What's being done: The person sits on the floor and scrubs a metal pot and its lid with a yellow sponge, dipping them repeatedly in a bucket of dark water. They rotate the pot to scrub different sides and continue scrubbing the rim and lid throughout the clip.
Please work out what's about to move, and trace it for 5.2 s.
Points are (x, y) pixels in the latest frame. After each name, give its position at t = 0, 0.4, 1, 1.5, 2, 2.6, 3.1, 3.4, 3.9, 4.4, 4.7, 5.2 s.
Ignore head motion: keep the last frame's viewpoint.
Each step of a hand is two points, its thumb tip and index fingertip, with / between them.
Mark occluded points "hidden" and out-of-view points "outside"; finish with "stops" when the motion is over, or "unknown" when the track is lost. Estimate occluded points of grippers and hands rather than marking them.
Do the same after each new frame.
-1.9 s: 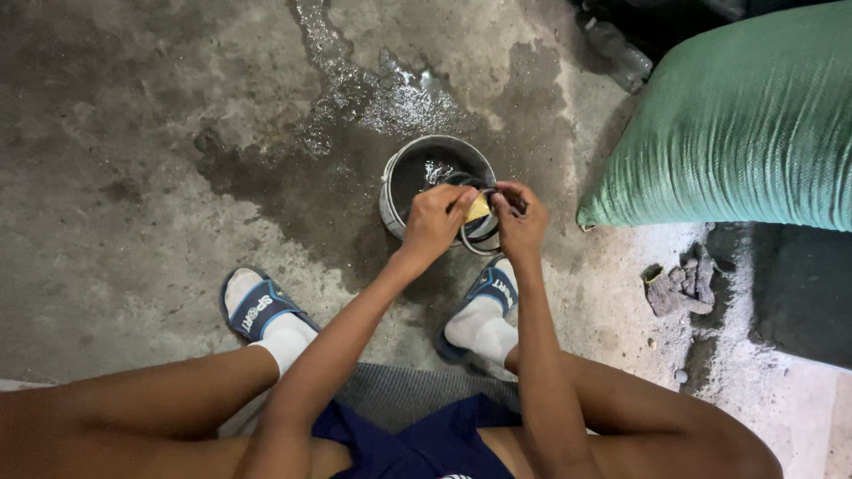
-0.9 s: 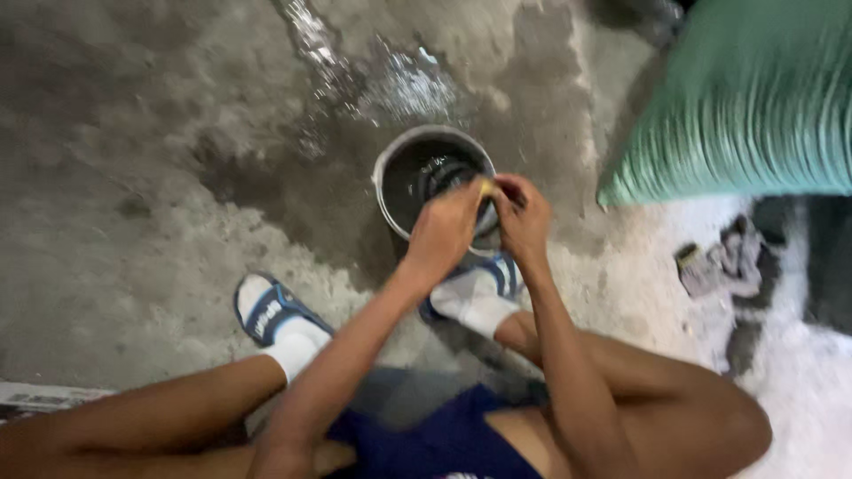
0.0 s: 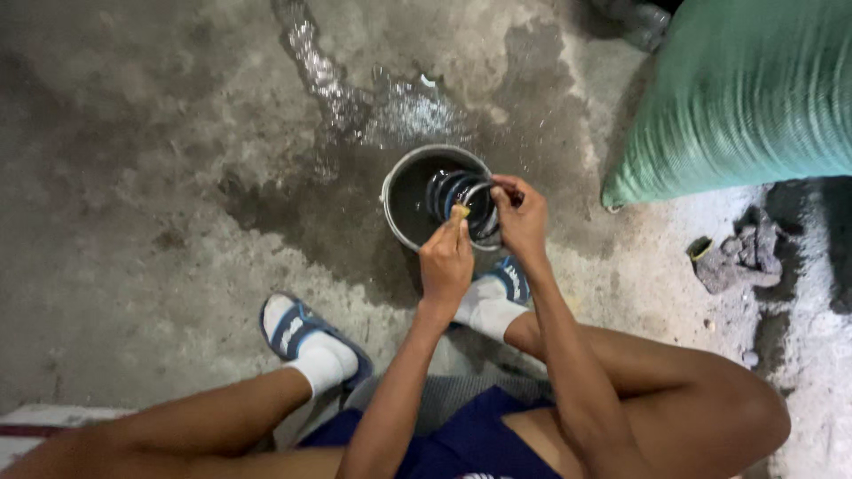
small yellow sponge: (459, 213) (473, 209) (469, 213) (466, 216) (470, 216) (476, 216) (476, 214) (477, 218) (468, 213) (458, 207) (478, 185) (468, 217)
left hand: (464, 215)/(460, 197) (471, 214)/(470, 197) (464, 242)/(460, 226) (466, 218)/(467, 200) (483, 211)/(486, 196) (477, 223)/(479, 206) (474, 222)/(475, 208) (475, 228)/(475, 214) (418, 182)/(419, 173) (456, 222)/(455, 208) (475, 196)/(475, 182) (462, 216)/(479, 217)

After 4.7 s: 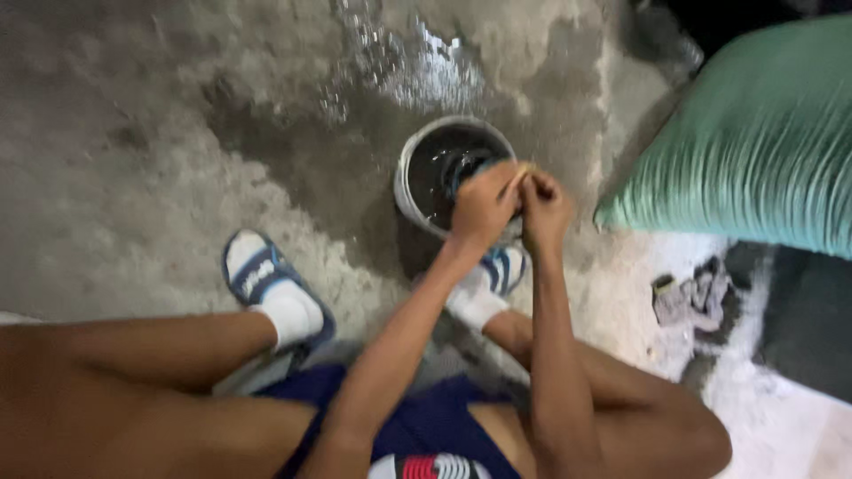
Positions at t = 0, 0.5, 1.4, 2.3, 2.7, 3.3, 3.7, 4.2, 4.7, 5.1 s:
blue metal coil spring: (479, 173) (489, 185) (491, 183) (492, 178) (493, 185) (492, 192) (490, 184) (489, 185) (488, 185) (494, 191)
small yellow sponge: (520, 172) (492, 203) (506, 178) (503, 179) (509, 169) (499, 221) (501, 195) (502, 207) (502, 218) (502, 228)
left hand: (515, 183)/(518, 167) (487, 200)/(500, 205) (500, 175)/(516, 188) (501, 170)/(520, 186) (509, 163)/(526, 180) (491, 207)/(511, 219) (498, 177)/(517, 195) (493, 188)/(516, 208) (492, 216)/(514, 228) (489, 213)/(512, 229)

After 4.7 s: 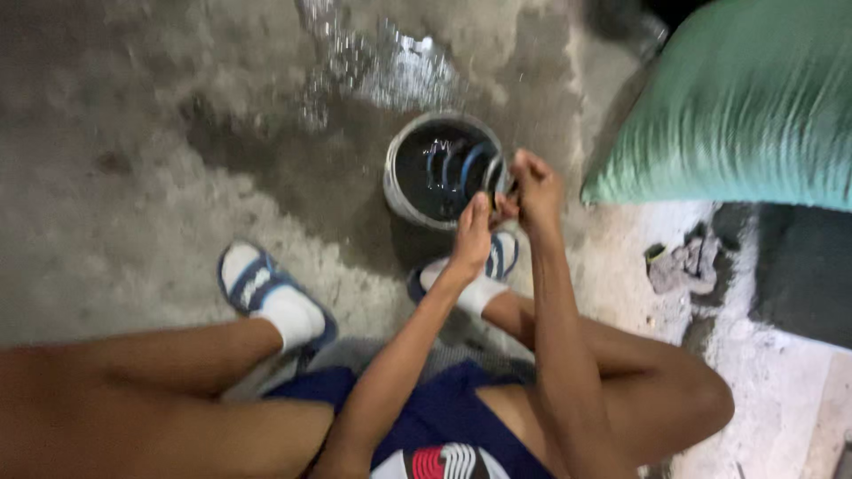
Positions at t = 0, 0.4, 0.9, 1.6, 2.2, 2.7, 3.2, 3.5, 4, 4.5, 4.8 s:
blue metal coil spring: (473, 170) (480, 174) (475, 165) (475, 167) (471, 168) (478, 172) (469, 173) (472, 179) (482, 189) (485, 185) (473, 181)
left hand: (480, 198)/(502, 209) (476, 196)/(500, 210) (476, 169)/(498, 188) (478, 180)/(498, 197) (479, 183)/(501, 202) (510, 133)/(504, 169) (493, 138)/(504, 175) (494, 159)/(500, 191) (424, 156)/(425, 148) (494, 166)/(491, 159) (496, 123)/(492, 128)

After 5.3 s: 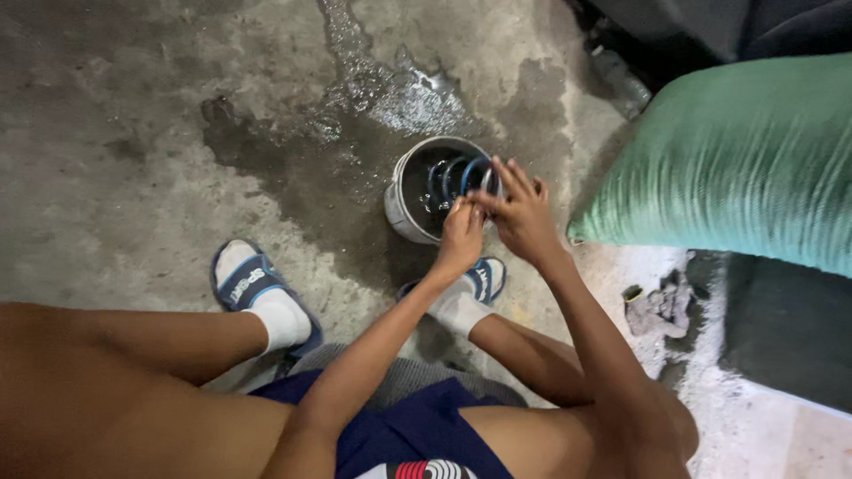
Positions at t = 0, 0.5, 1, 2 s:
blue metal coil spring: (470, 182) (472, 195) (472, 195) (484, 215)
small yellow sponge: (461, 202) (430, 194) (396, 184) hidden
left hand: (480, 207)/(481, 211) (424, 175)/(425, 174) (408, 177)/(395, 169) (492, 213)/(489, 191)
right hand: (491, 211)/(474, 191) (440, 242)/(436, 226) (437, 180)/(420, 176) (533, 177)/(523, 169)

